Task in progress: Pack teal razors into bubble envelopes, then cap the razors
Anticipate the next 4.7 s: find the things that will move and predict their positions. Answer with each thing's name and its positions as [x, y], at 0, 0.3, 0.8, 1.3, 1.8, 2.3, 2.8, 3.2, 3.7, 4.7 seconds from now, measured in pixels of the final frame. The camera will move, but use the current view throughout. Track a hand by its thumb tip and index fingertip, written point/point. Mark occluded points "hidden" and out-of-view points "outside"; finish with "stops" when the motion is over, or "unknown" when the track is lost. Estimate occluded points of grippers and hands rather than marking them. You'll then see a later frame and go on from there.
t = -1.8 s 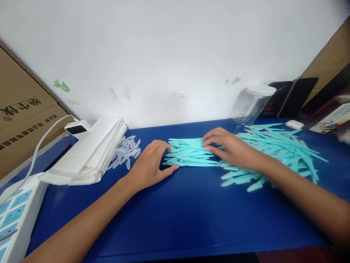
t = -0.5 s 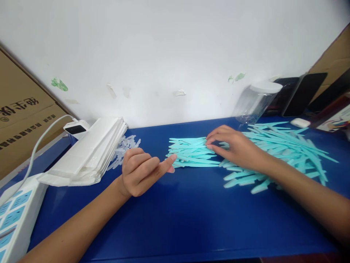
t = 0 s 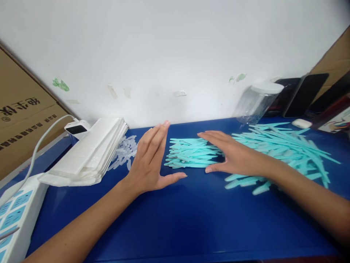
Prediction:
teal razor: hidden hidden hidden hidden [244, 138] [245, 129] [209, 156] [200, 162] [196, 162] [212, 146]
clear razor cap: hidden hidden hidden hidden hidden [235, 127] [195, 154] [186, 163] [179, 161] [142, 142]
left hand: [185, 173]/[175, 131] [177, 159]/[171, 129] [174, 157]/[177, 139] [167, 153]/[173, 143] [168, 153]/[174, 145] [169, 153]/[174, 146] [178, 161]/[180, 149] [186, 169]/[189, 166] [183, 165]/[185, 163] [147, 139]/[144, 144]
right hand: [207, 170]/[197, 134] [209, 163]/[200, 137] [230, 142]/[226, 134] [234, 137]/[238, 139] [236, 139]/[238, 137] [239, 128]/[237, 128] [209, 155]/[198, 150] [201, 169]/[191, 159] [202, 167]/[194, 164] [203, 149]/[207, 151]

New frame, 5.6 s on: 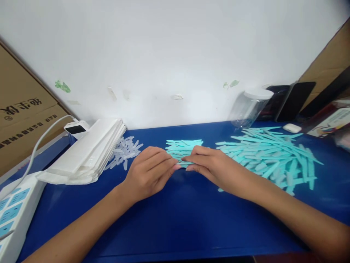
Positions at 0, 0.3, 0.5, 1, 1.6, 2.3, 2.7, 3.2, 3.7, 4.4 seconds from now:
teal razor: [189, 164] [204, 149] [192, 159] [190, 150] hidden hidden hidden hidden hidden hidden
teal razor: hidden hidden hidden hidden hidden [227, 139] [227, 139] [225, 139] [197, 156] hidden
clear razor cap: hidden hidden hidden hidden hidden [215, 136] [215, 136] [214, 137] [182, 155] [141, 141]
left hand: [176, 167]/[179, 165] [159, 149]/[159, 151] [172, 165]/[174, 158] [143, 142]/[139, 147] [143, 146]/[143, 145] [151, 148]/[150, 148] [152, 147]/[152, 149] [153, 148]/[154, 149] [172, 165]/[174, 158] [143, 141]/[140, 144]
right hand: [189, 166]/[185, 167] [199, 154]/[196, 159] [192, 162]/[191, 161] [193, 148]/[192, 150] [231, 145]/[234, 143] [232, 128]/[237, 130] [217, 128]/[216, 130] [221, 140]/[226, 141] [199, 155]/[191, 155] [201, 138]/[200, 140]

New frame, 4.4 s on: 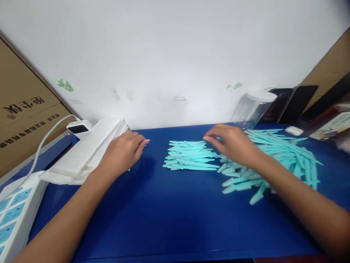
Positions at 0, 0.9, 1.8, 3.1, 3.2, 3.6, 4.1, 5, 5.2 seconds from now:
teal razor: hidden [217, 150] [210, 141] [190, 158] [192, 153] [194, 148] hidden hidden hidden
teal razor: hidden hidden hidden hidden hidden hidden hidden [243, 140] [239, 131]
teal razor: hidden hidden hidden hidden hidden hidden hidden [245, 143] [245, 133]
clear razor cap: hidden hidden hidden [171, 157] [167, 149] [148, 144] hidden hidden hidden
left hand: [148, 142]/[144, 144] [148, 143]/[144, 146] [142, 143]/[137, 148] [171, 155]/[170, 157] [163, 148]/[161, 151] [147, 142]/[143, 148] [138, 142]/[135, 141] [153, 146]/[151, 131] [155, 146]/[156, 134]
right hand: [206, 140]/[204, 142] [219, 151]/[220, 153] [219, 139]/[221, 142] [197, 161]/[199, 166] [202, 154]/[202, 160] [200, 152]/[194, 148] [234, 144]/[234, 145] [236, 142]/[237, 141] [232, 133]/[232, 133]

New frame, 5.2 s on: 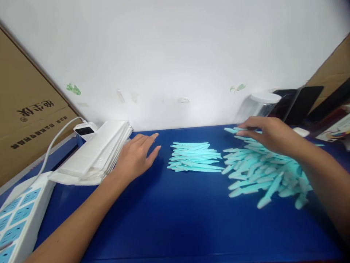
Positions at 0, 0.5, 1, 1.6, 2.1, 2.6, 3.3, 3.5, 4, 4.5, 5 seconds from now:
teal razor: [243, 131] [205, 165] [223, 186] [201, 173] [199, 167] [204, 155] [199, 146] hidden hidden hidden hidden
teal razor: [249, 134] [213, 163] [209, 159] [205, 165] [200, 163] [206, 153] [202, 146] hidden hidden hidden hidden
teal razor: hidden hidden hidden hidden hidden hidden hidden hidden [250, 139] [249, 138] [204, 157]
teal razor: hidden hidden hidden hidden hidden hidden hidden hidden hidden [253, 138] [210, 155]
clear razor cap: [230, 130] [191, 167] [194, 175] [188, 170] [185, 165] [156, 138] [159, 138] [145, 141] hidden hidden hidden
clear razor cap: hidden hidden hidden hidden hidden hidden hidden hidden [239, 137] [237, 136] [185, 158]
left hand: [159, 147]/[159, 135] [190, 171]/[189, 170] [192, 174]/[196, 174] [191, 173]/[194, 172] [188, 169]/[188, 166] [158, 143]/[158, 143] [161, 146]/[162, 144] [149, 143]/[148, 145] [143, 143]/[136, 144] [151, 144]/[146, 147] [187, 167]/[188, 155]
right hand: [236, 133]/[236, 133] [205, 167]/[196, 164] [209, 163]/[193, 149] [206, 176]/[202, 176] [206, 170]/[199, 172] [207, 155]/[204, 157] [207, 147]/[203, 148] [224, 136]/[222, 136] [245, 136]/[245, 136] [245, 136]/[248, 140] [209, 159]/[208, 160]

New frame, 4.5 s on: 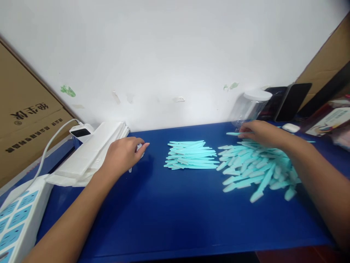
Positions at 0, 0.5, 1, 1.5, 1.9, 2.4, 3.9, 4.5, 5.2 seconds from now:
teal razor: [243, 135] [198, 155] [190, 146] [216, 180] [220, 187] [199, 164] hidden hidden hidden
teal razor: [247, 135] [205, 153] [198, 143] [204, 155] [199, 171] [194, 157] hidden hidden hidden
clear razor cap: [232, 134] [181, 157] [168, 148] [191, 174] [194, 178] [179, 163] [139, 144] hidden hidden
left hand: [147, 144]/[143, 147] [183, 165]/[183, 154] [167, 149]/[167, 156] [187, 173]/[192, 174] [191, 177]/[195, 177] [179, 164]/[183, 162] [142, 142]/[141, 144] [152, 148]/[151, 143] [153, 148]/[153, 143]
right hand: [239, 134]/[242, 137] [203, 157]/[202, 158] [210, 149]/[205, 147] [204, 158]/[192, 155] [200, 171]/[192, 172] [203, 169]/[195, 165] [210, 141]/[209, 143] [223, 156]/[224, 152] [232, 157]/[231, 153]

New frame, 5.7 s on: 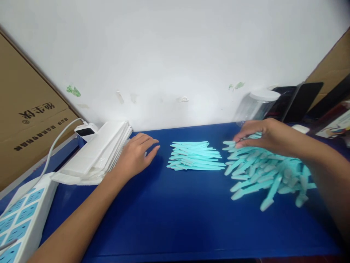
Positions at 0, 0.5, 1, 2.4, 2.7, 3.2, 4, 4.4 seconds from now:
teal razor: [243, 141] [219, 151] [201, 166] [194, 154] [194, 154] [198, 150] [199, 141] [198, 137]
clear razor cap: [229, 143] [205, 151] [188, 166] [174, 154] [175, 155] [175, 150] [144, 133] [146, 134]
left hand: [158, 148]/[160, 144] [183, 166]/[185, 151] [194, 169]/[198, 167] [179, 156]/[180, 150] [180, 157]/[181, 151] [173, 150]/[176, 147] [143, 133]/[142, 123] [145, 135]/[145, 125]
right hand: [234, 145]/[233, 143] [214, 156]/[210, 153] [202, 170]/[196, 165] [208, 163]/[211, 164] [207, 164]/[207, 164] [211, 159]/[211, 162] [208, 152]/[200, 149] [222, 148]/[204, 145]

